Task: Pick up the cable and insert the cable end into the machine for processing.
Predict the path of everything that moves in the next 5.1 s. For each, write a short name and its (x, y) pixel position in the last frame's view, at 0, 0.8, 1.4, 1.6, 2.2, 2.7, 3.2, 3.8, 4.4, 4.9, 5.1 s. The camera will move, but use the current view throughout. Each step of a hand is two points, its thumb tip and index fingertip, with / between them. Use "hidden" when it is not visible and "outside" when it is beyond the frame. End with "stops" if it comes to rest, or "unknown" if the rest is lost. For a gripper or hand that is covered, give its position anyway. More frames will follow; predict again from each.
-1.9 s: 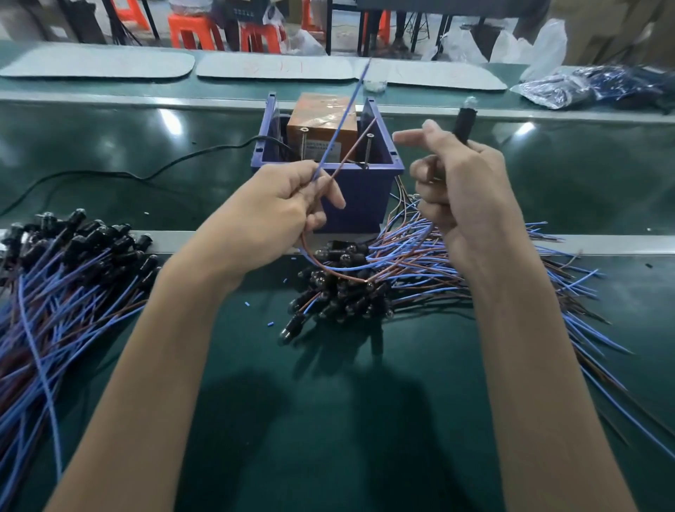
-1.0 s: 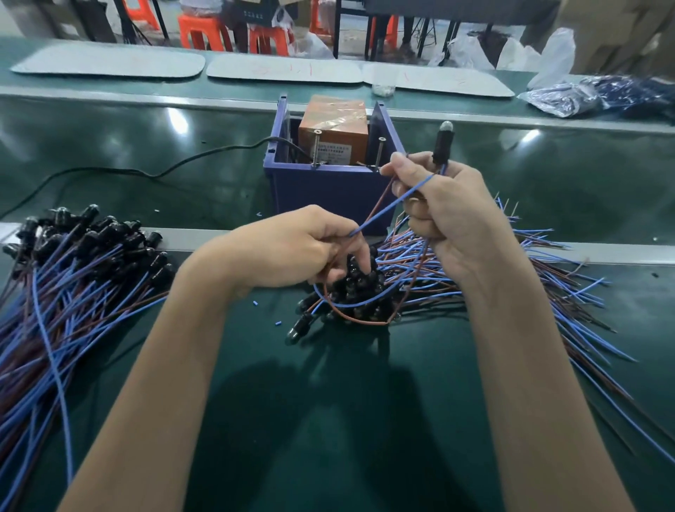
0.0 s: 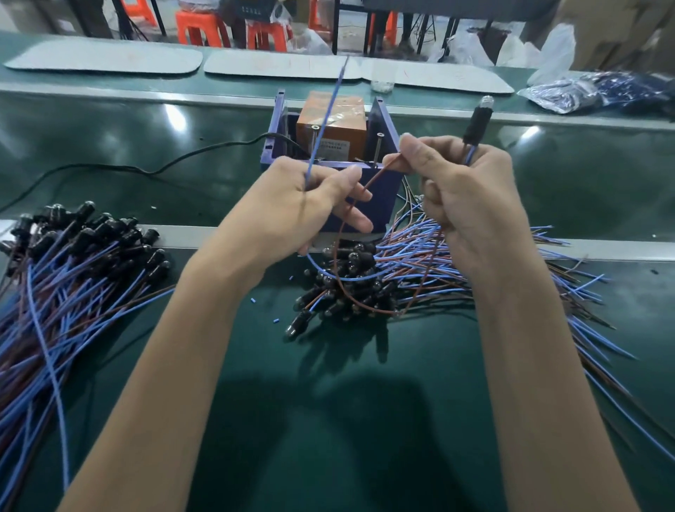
blue and brown cable with black bulb socket: (478, 123) (456, 137) (427, 151) (434, 159) (451, 143) (465, 144) (479, 146) (458, 160) (462, 158) stops
left hand: (357, 165)/(370, 201) (356, 127)/(319, 157) (366, 218)/(339, 175) (353, 214)/(326, 181) (363, 211)/(360, 208) (336, 189)/(337, 166) (289, 164)/(284, 135) (278, 175)/(296, 165) (271, 172)/(300, 166) (275, 170)/(306, 168) (279, 170)/(310, 168)
right hand: (401, 142)/(409, 157) (403, 147)/(391, 163) (364, 190)/(347, 189) (356, 202)/(338, 195) (385, 164)/(372, 179) (409, 160)/(397, 150) (431, 174)/(410, 156) (414, 187)/(392, 168) (419, 192)/(391, 172) (424, 188)/(393, 174) (424, 189)/(392, 173)

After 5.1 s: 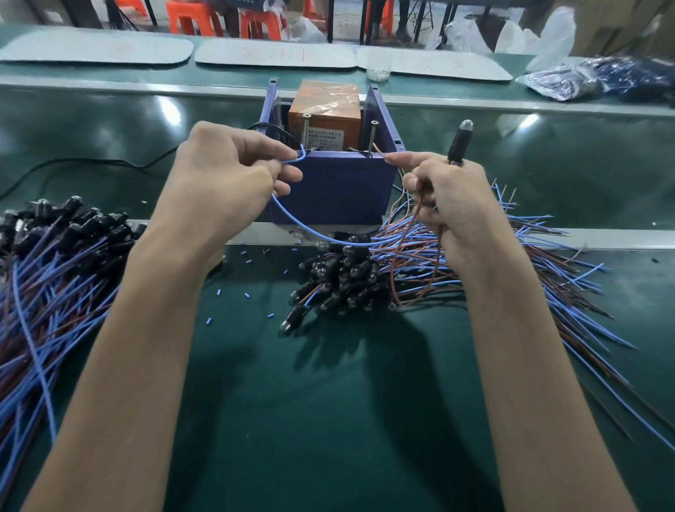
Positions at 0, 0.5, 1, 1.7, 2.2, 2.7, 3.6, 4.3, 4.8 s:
blue and brown cable with black bulb socket: (460, 144) (460, 142) (462, 143) (474, 128) (479, 135) (483, 141) hidden hidden hidden
blue and brown cable with black bulb socket: (211, 264) (211, 264) (211, 264) (211, 264) (211, 264) (213, 267) (372, 147) (430, 95) (448, 94)
left hand: (268, 160)/(300, 157) (276, 160)/(306, 157) (286, 158)/(317, 152) (294, 183)/(313, 179) (224, 284)/(205, 263) (216, 283)/(201, 263) (361, 153)/(351, 145) (215, 91)/(201, 94) (244, 102)/(212, 88)
right hand: (419, 178)/(386, 162) (420, 179)/(385, 163) (418, 176)/(392, 162) (422, 142)/(392, 152) unknown

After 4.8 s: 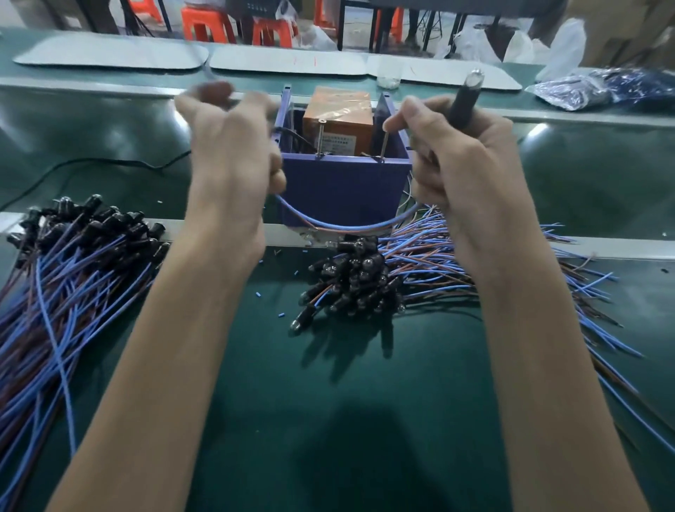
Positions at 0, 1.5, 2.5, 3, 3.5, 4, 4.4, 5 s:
blue and brown cable with black bulb socket: (464, 101) (510, 129) (481, 122) (474, 123) (467, 122) (474, 123) (494, 145) (464, 157)
left hand: (264, 106)/(235, 92) (353, 149)/(315, 174) (342, 123)/(351, 123) (381, 133)/(381, 141) (358, 125)/(360, 133) (329, 138)/(333, 122) (292, 159)/(300, 142) (297, 183)/(309, 170)
right hand: (404, 110)/(391, 135) (429, 125)/(457, 117) (441, 96)/(400, 114) (393, 120)/(404, 129) (396, 120)/(403, 127) (418, 125)/(414, 122) (444, 152)/(435, 136) (423, 180)/(403, 166)

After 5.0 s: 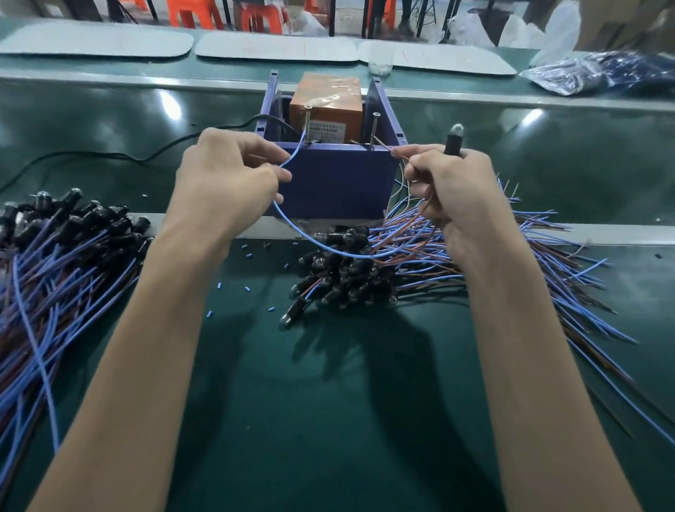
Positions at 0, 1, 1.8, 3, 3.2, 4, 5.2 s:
left hand: (282, 173)/(295, 160) (279, 178)/(310, 176) (237, 150)/(259, 144) unknown
right hand: (414, 168)/(392, 154) (415, 162)/(392, 152) (410, 167)/(414, 161) unknown

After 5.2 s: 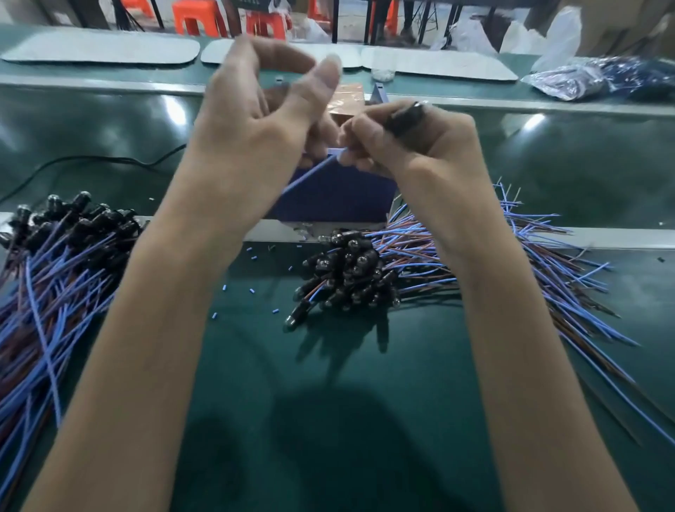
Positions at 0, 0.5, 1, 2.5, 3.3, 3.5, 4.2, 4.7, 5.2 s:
blue and brown cable with black bulb socket: (404, 118) (450, 83) (425, 105) (405, 122) (390, 140) (389, 137) (438, 154) stops
left hand: (338, 62)/(320, 66) (203, 77)/(190, 75) (144, 75)/(143, 89) (343, 180)/(348, 184) (366, 115)/(358, 120) (327, 102)/(325, 112) (271, 162)/(286, 149) (294, 169)/(308, 158) (290, 168)/(300, 160)
right hand: (354, 134)/(348, 137) (397, 86)/(384, 137) (390, 126)/(381, 134) (358, 131)/(368, 138) (332, 163)/(343, 163) (337, 153)/(349, 155) (409, 160)/(399, 147) (408, 162)/(393, 150) (405, 159)/(391, 149)

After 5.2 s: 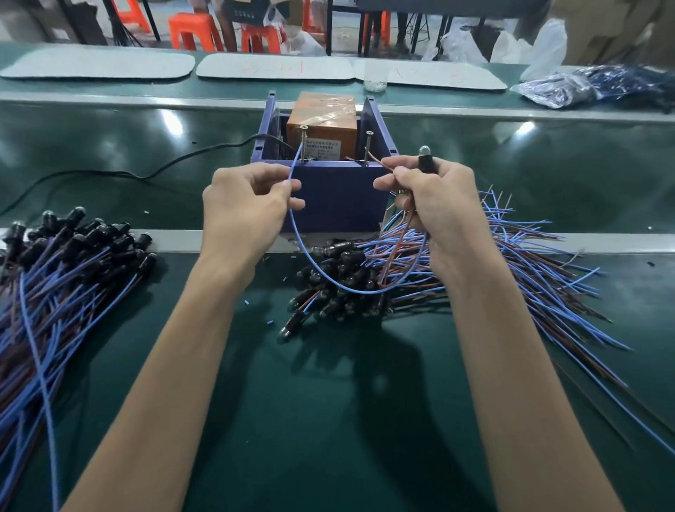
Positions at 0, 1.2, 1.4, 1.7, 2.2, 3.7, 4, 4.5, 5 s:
blue and brown cable with black bulb socket: (426, 162) (422, 159) (420, 159) (420, 159) (415, 158) (469, 105) hidden hidden hidden
blue and brown cable with black bulb socket: hidden hidden hidden hidden hidden (176, 270) (214, 208) (388, 123) (468, 71)
left hand: (283, 181)/(294, 173) (288, 186)/(305, 178) (287, 186)/(305, 179) (288, 188)/(309, 181) (291, 185)/(307, 175) (176, 278)/(179, 263) (219, 220)/(221, 211) (374, 64)/(348, 61) (193, 98)/(168, 93)
right hand: (397, 171)/(383, 161) (394, 172)/(375, 162) (393, 173)/(374, 163) (392, 173)/(372, 163) (385, 178)/(373, 168) (430, 110)/(433, 68) (370, 268)/(350, 232) (335, 147)/(325, 163) (403, 88)/(388, 136)

